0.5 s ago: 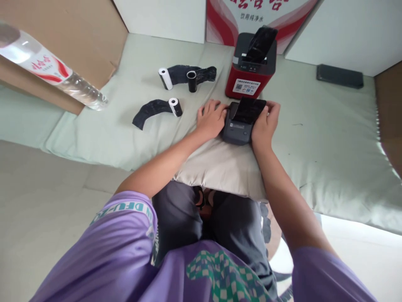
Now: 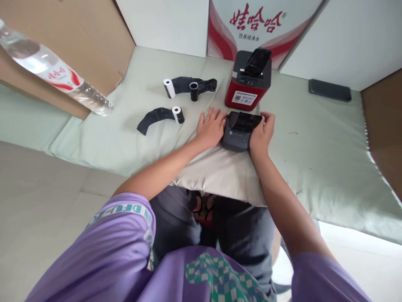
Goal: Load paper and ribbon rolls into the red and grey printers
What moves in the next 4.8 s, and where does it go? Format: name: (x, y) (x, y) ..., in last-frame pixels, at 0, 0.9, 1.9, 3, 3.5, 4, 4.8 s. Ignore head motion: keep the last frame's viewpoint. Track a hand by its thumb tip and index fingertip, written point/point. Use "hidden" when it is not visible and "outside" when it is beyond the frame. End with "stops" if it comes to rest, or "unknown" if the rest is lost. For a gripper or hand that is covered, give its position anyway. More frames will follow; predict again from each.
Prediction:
left hand: (223, 120)/(227, 115) (223, 119)/(226, 119) (222, 122)/(227, 123) (216, 126)/(219, 132) (218, 125)/(227, 131) (214, 126)/(219, 133) (214, 126)/(227, 131)

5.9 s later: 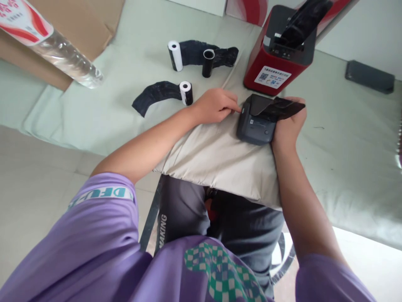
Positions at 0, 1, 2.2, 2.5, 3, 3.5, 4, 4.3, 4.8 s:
left hand: (228, 109)/(239, 116) (230, 110)/(242, 114) (239, 113)/(252, 108) (236, 115)/(256, 109) (239, 122)/(263, 110) (241, 123)/(266, 108) (238, 116)/(250, 116) (235, 122)/(248, 122) (238, 126)/(249, 122)
right hand: (279, 111)/(282, 102) (279, 109)/(283, 102) (272, 114)/(279, 102) (271, 126)/(274, 99) (277, 107)/(276, 99) (282, 118)/(280, 121) (247, 141)/(272, 116) (248, 140)/(272, 117) (249, 139)/(273, 121)

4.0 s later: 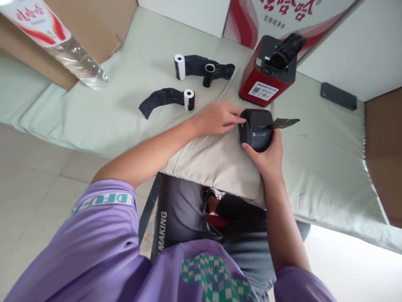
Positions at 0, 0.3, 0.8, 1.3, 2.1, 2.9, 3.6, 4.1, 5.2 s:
small grey printer: (256, 130) (257, 130) (257, 129) (258, 129) (256, 127) (253, 126) (252, 124) (255, 124) (301, 111)
left hand: (235, 123)/(245, 123) (231, 128)/(243, 129) (234, 131)/(243, 128) (235, 126)/(240, 126) (260, 114)/(252, 117) (245, 110)/(251, 120) (254, 119)/(253, 113) unknown
right hand: (242, 145)/(264, 124) (243, 144)/(264, 125) (244, 143)/(265, 128) (244, 143)/(268, 123) (253, 147)/(269, 122) (232, 152)/(268, 119) (233, 152)/(269, 117) (233, 151)/(272, 117) (277, 126)/(310, 109)

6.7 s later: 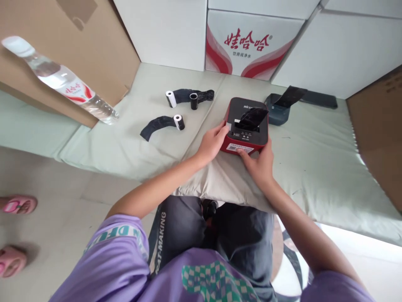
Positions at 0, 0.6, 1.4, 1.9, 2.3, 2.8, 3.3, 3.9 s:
black paper roll with white core: hidden hidden (243, 131) (243, 131) (243, 128) (246, 113) (155, 84) (173, 91)
left hand: (229, 123)/(234, 125) (233, 118)/(235, 101) (232, 125)/(234, 101) (230, 122)/(232, 106) (239, 123)/(246, 125) (237, 121)/(244, 110) (164, 90)/(157, 84) (180, 98)/(170, 93)
right hand: (237, 149)/(259, 129) (275, 112)/(264, 115) (269, 114)/(262, 117) (268, 113)/(262, 116) (270, 111)/(260, 117) stops

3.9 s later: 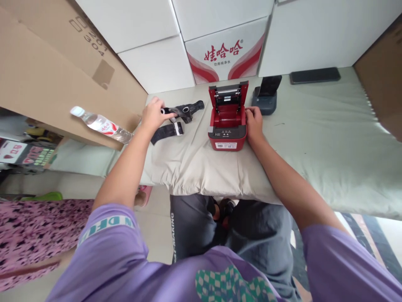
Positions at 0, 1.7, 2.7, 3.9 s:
black and white paper roll with loose tail: (178, 128) (184, 100) (215, 106) (225, 113)
black paper roll with white core: (165, 112) (168, 142) stops
left hand: (174, 115)/(166, 113) (188, 103)/(175, 87) (212, 98)/(208, 101) (223, 111)/(218, 84)

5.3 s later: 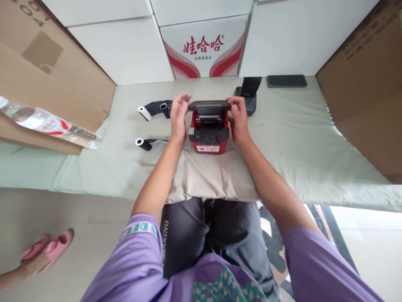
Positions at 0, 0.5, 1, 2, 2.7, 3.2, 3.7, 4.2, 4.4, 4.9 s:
small grey printer: (247, 101) (247, 101) (247, 101) (247, 101) (245, 101) (227, 120) (223, 122) (222, 125) stops
red printer with black lid: (209, 129) (209, 126) (210, 127) (203, 83) stops
black paper roll with white core: (144, 144) (144, 144) (144, 144) (144, 144) (145, 142) (138, 126) (135, 130) stops
left hand: (185, 100)/(187, 95) (199, 116)/(195, 100) (198, 120)/(195, 99) (194, 76)/(197, 69) (151, 140)/(152, 131) (144, 125)/(133, 118) (212, 112)/(211, 110) (210, 118)/(216, 118) stops
right hand: (229, 103)/(224, 104) (218, 110)/(222, 96) (215, 114)/(222, 95) (200, 93)/(210, 74) (235, 111)/(258, 96) (227, 128)/(241, 111) (222, 136)/(237, 114) (213, 145)/(230, 113) (213, 145)/(231, 112) (214, 141)/(224, 117)

